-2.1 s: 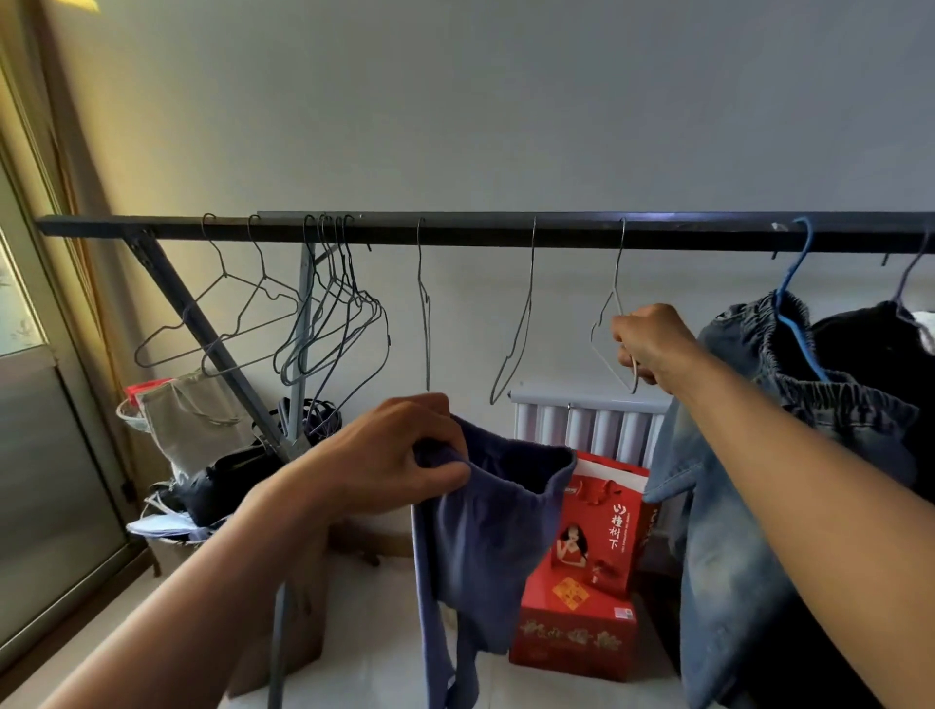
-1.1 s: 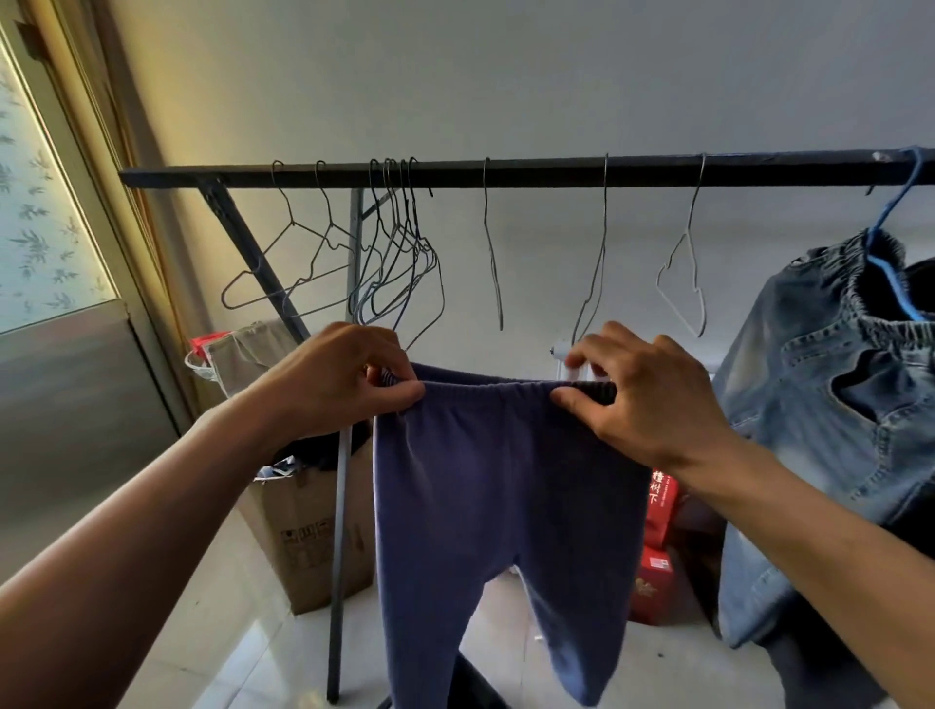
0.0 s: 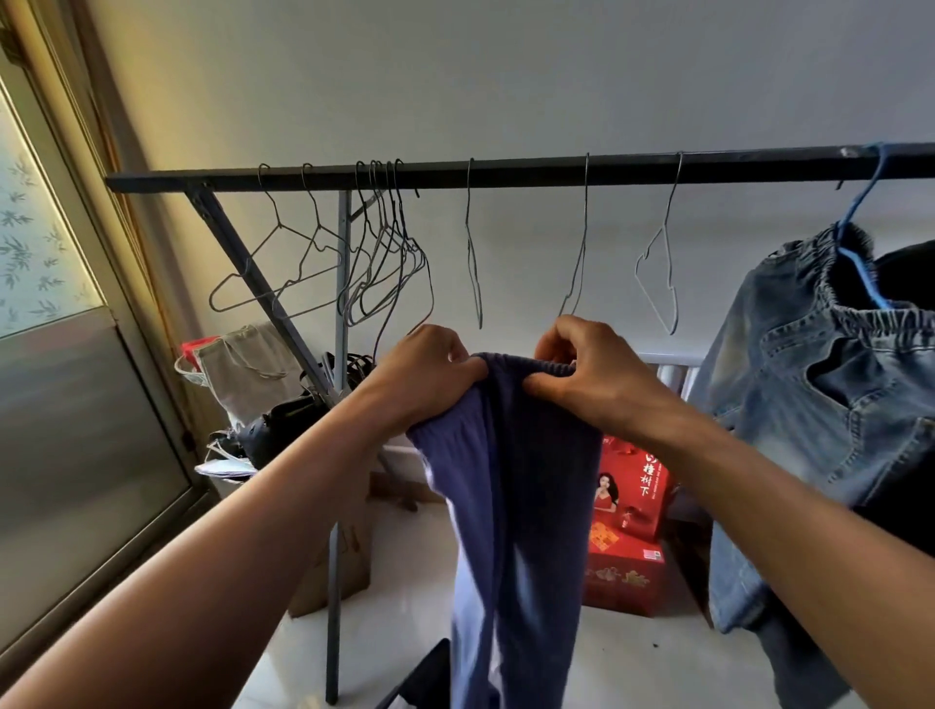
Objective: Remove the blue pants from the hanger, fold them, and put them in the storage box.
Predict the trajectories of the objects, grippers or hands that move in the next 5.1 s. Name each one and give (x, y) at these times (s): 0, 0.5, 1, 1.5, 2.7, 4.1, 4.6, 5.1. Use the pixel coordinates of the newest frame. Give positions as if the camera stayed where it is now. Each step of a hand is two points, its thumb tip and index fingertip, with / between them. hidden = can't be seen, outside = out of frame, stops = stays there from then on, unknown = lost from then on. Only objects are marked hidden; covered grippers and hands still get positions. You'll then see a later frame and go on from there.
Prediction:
blue pants: (519, 497) (459, 503) (506, 478) (498, 499) (514, 474) (490, 529) (527, 515) (499, 516)
left hand: (483, 356)/(467, 372) (450, 345)/(454, 361) (472, 360)/(474, 360) (484, 409)/(483, 409) (454, 463)/(464, 445) (461, 408)/(473, 425) (473, 440)/(469, 393) (442, 398)/(449, 410)
right hand: (521, 381)/(535, 361) (439, 418)/(471, 343) (509, 313)/(516, 285) (517, 356)/(506, 354) (575, 333)/(559, 342) (535, 433)/(525, 431) (535, 418)/(556, 373) (534, 400)/(542, 396)

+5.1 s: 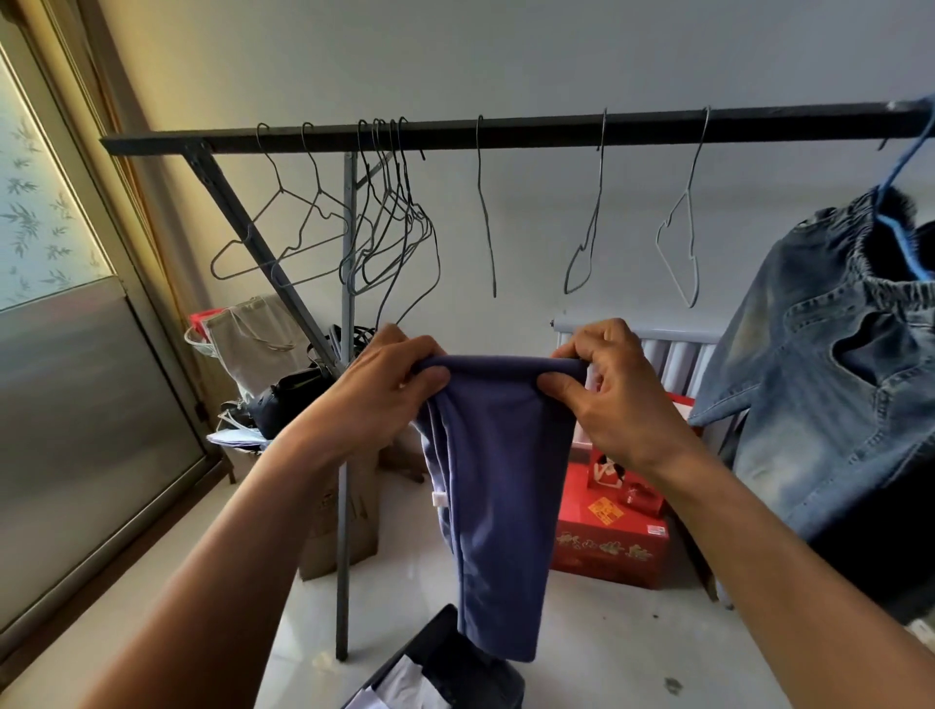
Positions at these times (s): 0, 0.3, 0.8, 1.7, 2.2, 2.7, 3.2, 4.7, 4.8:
blue pants: (501, 490) (498, 461) (482, 477) (487, 436) (462, 481) (416, 480) (307, 505) (383, 686) (391, 692)
left hand: (444, 369)/(451, 381) (463, 353)/(452, 335) (485, 381)/(482, 366) (459, 422)/(472, 443) (457, 429)/(449, 420) (401, 441)/(372, 421) (299, 475)/(279, 465) outside/(369, 696) outside/(377, 702)
right hand: (540, 372)/(549, 368) (535, 342)/(549, 348) (546, 350)/(567, 327) (523, 370)/(496, 375) (502, 382)/(505, 388) (424, 426)/(458, 379) (319, 460)/(306, 478) (413, 685)/(410, 674) (422, 691)/(414, 683)

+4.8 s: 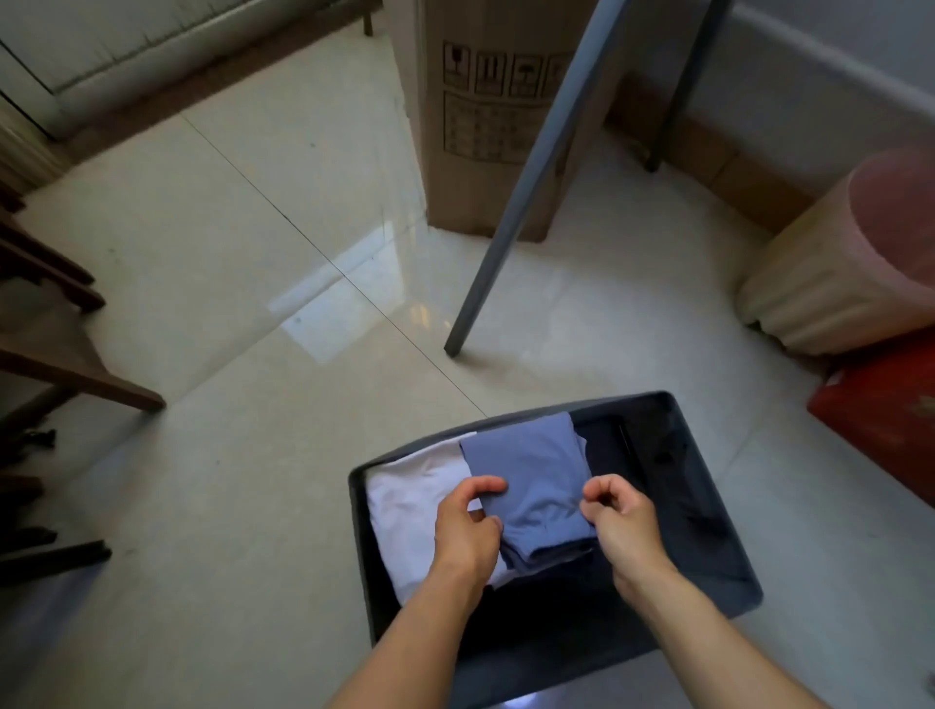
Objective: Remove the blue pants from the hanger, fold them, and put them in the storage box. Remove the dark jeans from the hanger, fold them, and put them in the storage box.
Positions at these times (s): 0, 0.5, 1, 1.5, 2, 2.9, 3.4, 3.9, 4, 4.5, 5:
blue pants: (532, 485) (527, 491) (553, 508) (553, 508) hidden hidden hidden hidden hidden hidden hidden
left hand: (487, 534)/(506, 491) (513, 528)/(499, 490) (582, 512)/(583, 481) unknown
right hand: (587, 516)/(583, 504) (574, 526)/(568, 496) (659, 528)/(632, 495) unknown

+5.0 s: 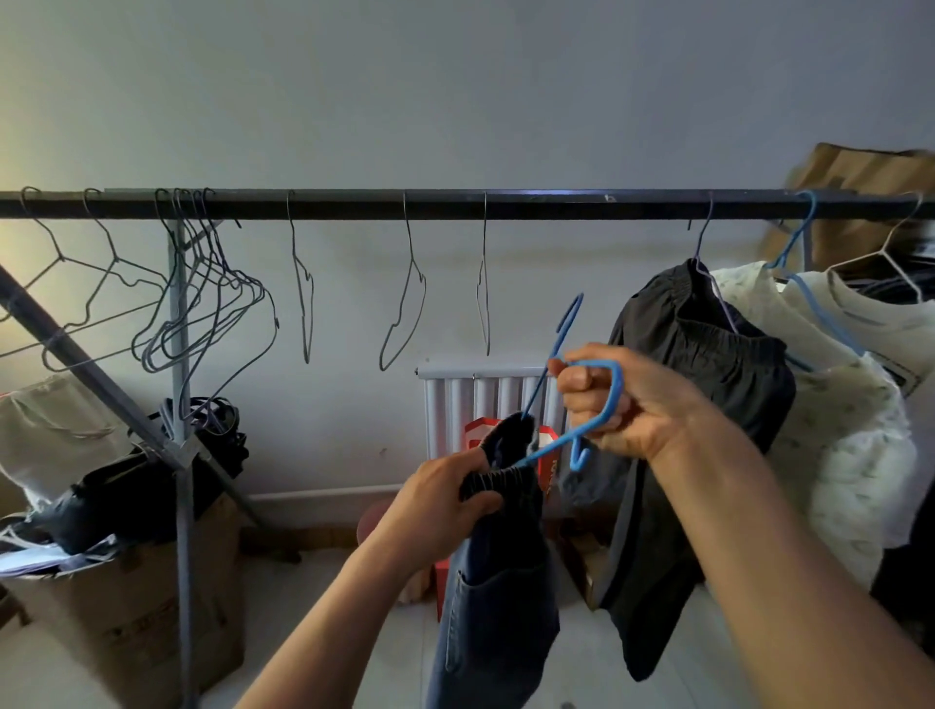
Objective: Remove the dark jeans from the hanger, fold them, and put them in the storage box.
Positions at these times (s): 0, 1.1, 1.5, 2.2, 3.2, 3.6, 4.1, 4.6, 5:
dark denim jeans: (497, 585) (377, 556) (385, 576) (390, 566) (379, 582) (400, 577) (361, 569) (351, 596) (309, 610)
blue hanger: (573, 409) (531, 316) stops
left hand: (498, 492)/(483, 495) (401, 393)/(404, 391) (395, 416)/(391, 378) (259, 457)/(269, 457) (305, 427)/(280, 457) (369, 420)/(347, 435) (326, 414)/(299, 384) (317, 447)/(318, 438) (253, 458)/(265, 459)
right hand: (556, 365)/(566, 367) (474, 350)/(509, 319) (396, 399)/(407, 407) (451, 380)/(444, 385) (421, 430)/(451, 444) (375, 405)/(403, 409) (371, 405)/(400, 360) (370, 399)/(384, 392) (341, 528)/(326, 512)

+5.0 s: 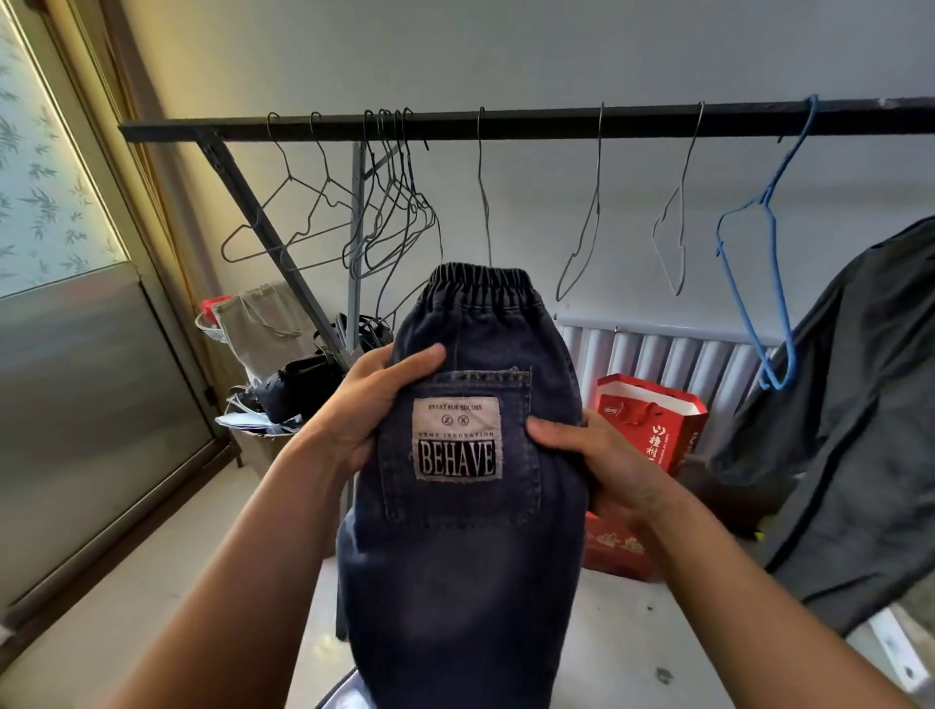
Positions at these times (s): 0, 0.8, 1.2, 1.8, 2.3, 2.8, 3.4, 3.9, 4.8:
dark denim jeans: (470, 504) (445, 518) (450, 523) (482, 530) (488, 499) (486, 484) (442, 502) (445, 463) (467, 476)
left hand: (450, 359)/(456, 363) (380, 496)/(396, 464) (397, 434)/(403, 426) (399, 391)/(355, 365) (400, 418)/(409, 368) (411, 383)/(403, 377) (451, 360)/(437, 364) (447, 308)/(418, 324) (425, 510)/(429, 476)
right hand: (520, 437)/(501, 423) (523, 419)/(505, 389) (533, 435)/(514, 409) (545, 363)/(581, 355) (554, 385)/(542, 345) (572, 356)/(578, 355) (532, 384)/(540, 375) (434, 452)/(450, 410) (519, 369)/(494, 384)

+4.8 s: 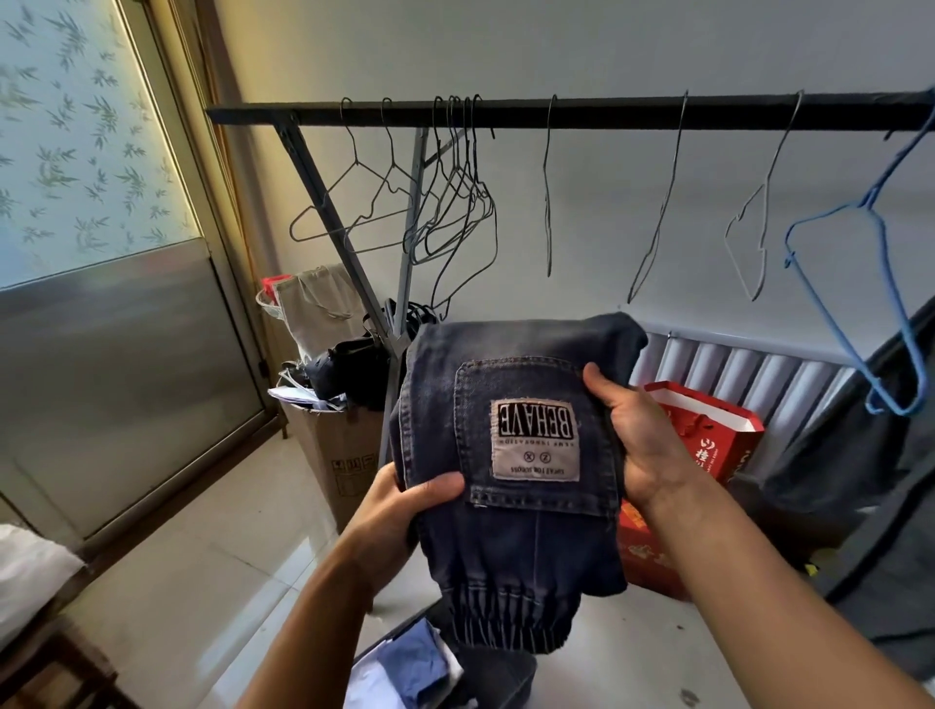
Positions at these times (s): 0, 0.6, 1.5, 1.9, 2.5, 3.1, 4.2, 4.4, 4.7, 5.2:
dark denim jeans: (514, 468) (498, 454) (450, 396) (403, 469) (318, 486) (332, 555) (375, 700) (378, 706) (378, 704) (366, 666)
left hand: (473, 495)/(475, 464) (471, 429)/(461, 407) (422, 382)/(454, 416) (336, 418)/(389, 428) (269, 431)/(289, 456) (279, 511)/(295, 544) outside/(347, 703) outside/(346, 703) (355, 708)/(350, 702) (354, 636)/(356, 634)
right hand: (575, 365)/(547, 378) (540, 413)/(563, 374) (424, 477)/(434, 428) (425, 381)/(444, 356) (333, 421)/(331, 439) (334, 514)/(338, 521) (391, 671)/(389, 671) (395, 675)/(402, 670) (394, 672)/(405, 661) (376, 632)/(373, 632)

